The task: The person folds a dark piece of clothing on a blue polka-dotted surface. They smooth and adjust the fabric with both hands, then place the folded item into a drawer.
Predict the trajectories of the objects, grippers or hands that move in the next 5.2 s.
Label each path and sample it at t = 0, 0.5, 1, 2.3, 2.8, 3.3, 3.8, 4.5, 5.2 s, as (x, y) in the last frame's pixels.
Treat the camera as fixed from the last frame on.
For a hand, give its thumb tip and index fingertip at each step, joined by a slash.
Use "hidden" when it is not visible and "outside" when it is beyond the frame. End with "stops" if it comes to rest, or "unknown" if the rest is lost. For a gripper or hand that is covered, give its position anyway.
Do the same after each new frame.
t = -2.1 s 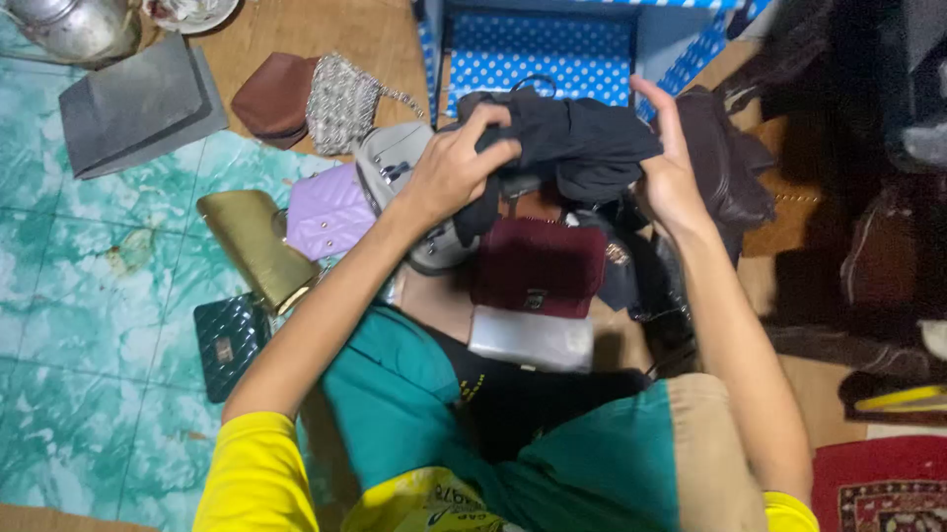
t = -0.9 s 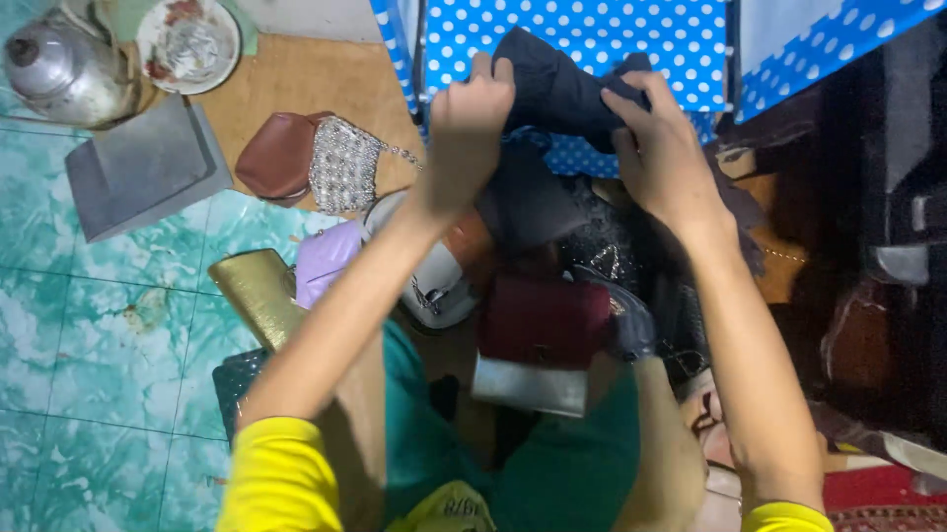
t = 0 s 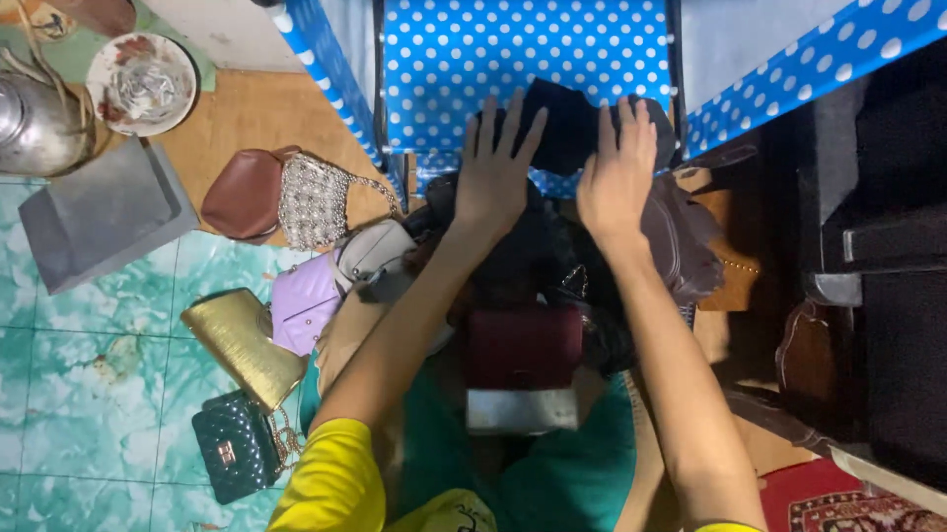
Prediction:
black cloth: (562, 130) (478, 140) (594, 135) (478, 141) (571, 144) (466, 149) (592, 144) (525, 139) (479, 143)
left hand: (518, 159)/(544, 109) (434, 176)/(437, 107) (535, 161)/(567, 116) (439, 169)/(441, 112) (509, 186)/(541, 128) (418, 203)/(427, 125) (534, 192)/(582, 139) (485, 199)/(498, 122) (434, 187)/(474, 124)
right hand: (605, 158)/(607, 107) (519, 178)/(501, 128) (627, 176)/(640, 117) (529, 190)/(504, 137) (613, 185)/(620, 125) (511, 182)/(494, 139) (631, 183)/(651, 125) (581, 184)/(571, 131) (518, 186)/(505, 143)

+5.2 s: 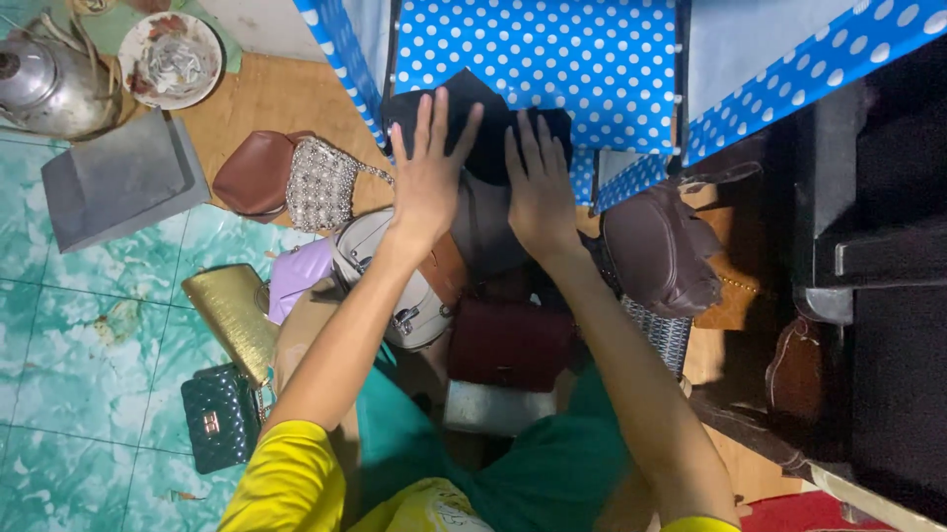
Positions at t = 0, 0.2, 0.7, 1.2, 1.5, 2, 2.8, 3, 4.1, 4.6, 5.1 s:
black cloth: (481, 127) (546, 128) (552, 136) (582, 138) (582, 138) (511, 131) (486, 131) (558, 130) (599, 109) (542, 101) (519, 105)
left hand: (435, 169)/(478, 108) (495, 172)/(530, 114) (509, 184)/(527, 120) (538, 180)/(557, 118) (538, 184)/(558, 124) (478, 189)/(482, 116) (469, 186)/(465, 111) (523, 197)/(542, 126) (586, 150)/(590, 105) (544, 126)/(537, 88) (504, 127)/(496, 101)
right hand: (516, 172)/(506, 128) (583, 184)/(577, 125) (578, 181)/(583, 123) (615, 181)/(622, 123) (609, 177)/(620, 124) (555, 173)/(546, 122) (519, 187)/(524, 119) (593, 176)/(616, 113) (621, 155)/(643, 102) (566, 153)/(572, 108) (550, 151)/(549, 110)

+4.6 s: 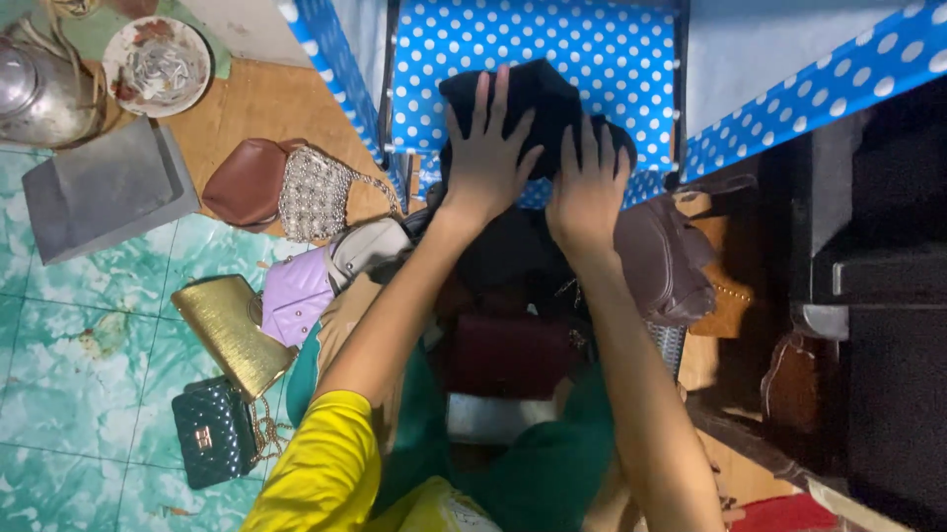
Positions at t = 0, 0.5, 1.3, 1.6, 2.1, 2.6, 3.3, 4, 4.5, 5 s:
black cloth: (539, 118) (515, 122) (491, 118) (576, 127) (482, 125) (599, 119) (462, 80) (582, 109) (475, 131) (566, 127)
left hand: (540, 144)/(534, 105) (500, 144)/(492, 117) (475, 144)/(473, 111) (555, 165)/(552, 131) (461, 143)/(457, 116) (578, 148)/(577, 117) (442, 124)/(436, 78) (551, 145)/(559, 106) (451, 164)/(445, 128) (549, 162)/(538, 128)
right hand: (563, 171)/(569, 126) (547, 169)/(546, 128) (525, 170)/(521, 122) (602, 168)/(612, 121) (513, 174)/(502, 132) (630, 158)/(641, 112) (493, 105)/(487, 61) (609, 145)/(624, 99) (507, 175)/(504, 126) (595, 171)/(605, 124)

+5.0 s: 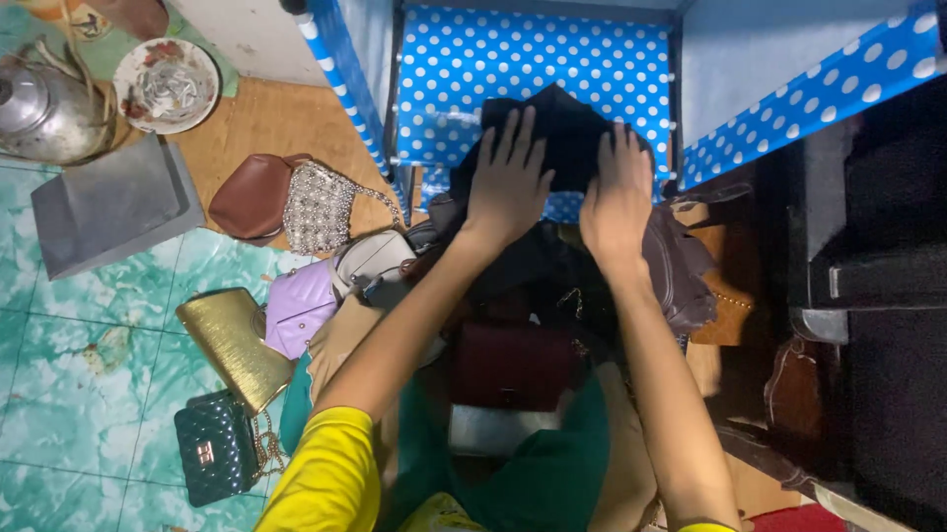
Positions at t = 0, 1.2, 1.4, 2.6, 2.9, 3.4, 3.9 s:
black cloth: (568, 139) (572, 101) (584, 117) (588, 132) (584, 98) (474, 79) (587, 108)
left hand: (552, 172)/(541, 140) (550, 135)/(549, 98) (558, 150)/(562, 111) (560, 161)/(564, 130) (560, 127)/(558, 92) (450, 104)/(439, 64) (565, 140)/(563, 103)
right hand: (597, 180)/(605, 135) (606, 126)/(610, 83) (616, 144)/(627, 101) (614, 162)/(631, 124) (617, 119)/(631, 81) (509, 101)/(510, 60) (621, 129)/(636, 90)

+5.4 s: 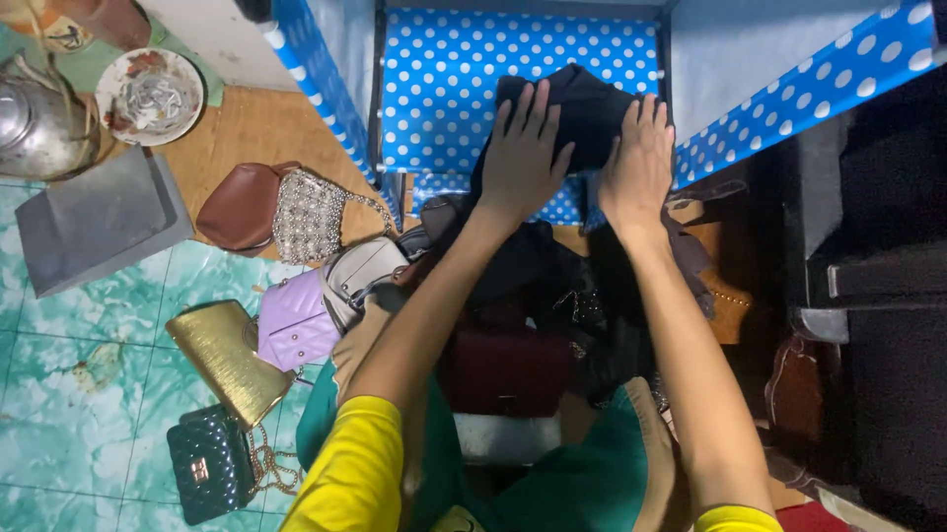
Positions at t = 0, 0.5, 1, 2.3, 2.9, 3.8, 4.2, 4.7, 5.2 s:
black cloth: (586, 118) (485, 69) (543, 85) (523, 150) (573, 101) (566, 103) (574, 138) (495, 150) (536, 149)
left hand: (572, 143)/(557, 104) (463, 89)/(447, 48) (525, 110)/(513, 74) (505, 175)/(490, 135) (548, 124)/(542, 92) (542, 130)/(533, 89) (547, 167)/(544, 128) (463, 169)/(456, 128) (505, 171)/(503, 134)
right hand: (623, 139)/(637, 101) (525, 96)/(523, 48) (591, 112)/(592, 66) (576, 180)/(571, 132) (613, 112)/(624, 76) (608, 122)/(617, 78) (619, 174)/(630, 126) (536, 185)/(541, 134) (582, 173)/(593, 129)

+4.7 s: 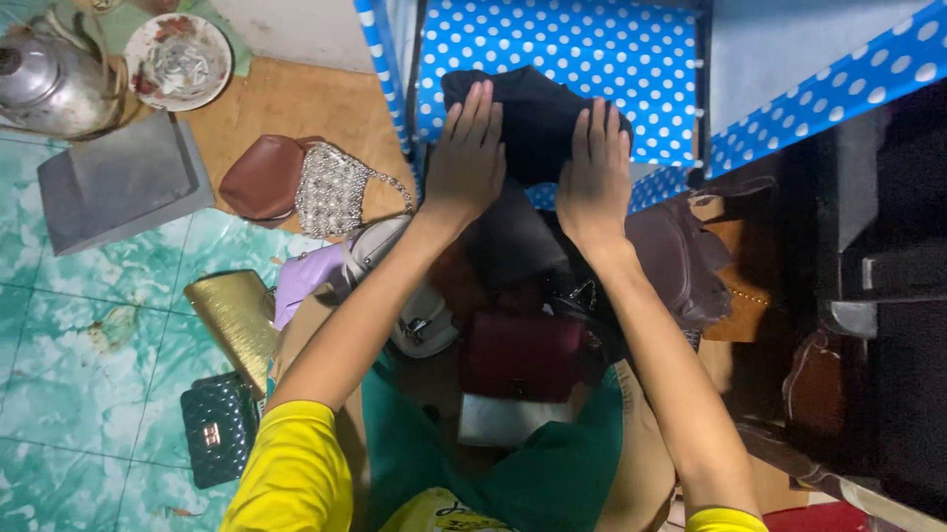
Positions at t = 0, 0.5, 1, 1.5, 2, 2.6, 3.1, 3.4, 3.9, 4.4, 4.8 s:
black cloth: (537, 124) (578, 127) (622, 89) (537, 43) (601, 67) (599, 118) (532, 114) (581, 117) (618, 87) (517, 37) (575, 55)
left hand: (503, 142)/(500, 100) (546, 146)/(548, 108) (591, 117)/(594, 71) (507, 58)/(499, 7) (567, 86)/(568, 38) (557, 140)/(562, 90) (485, 138)/(486, 86) (534, 143)/(538, 93) (585, 102)/(581, 55) (459, 48)/outside (546, 71)/(532, 19)
right hand: (574, 163)/(584, 111) (621, 154)/(636, 110) (656, 108)/(677, 71) (574, 67)/(589, 23) (643, 93)/(659, 52) (647, 154)/(666, 107) (594, 147)/(606, 98) (633, 146)/(654, 101) (663, 110)/(690, 73) (562, 55)/(584, 10) (634, 80)/(653, 40)

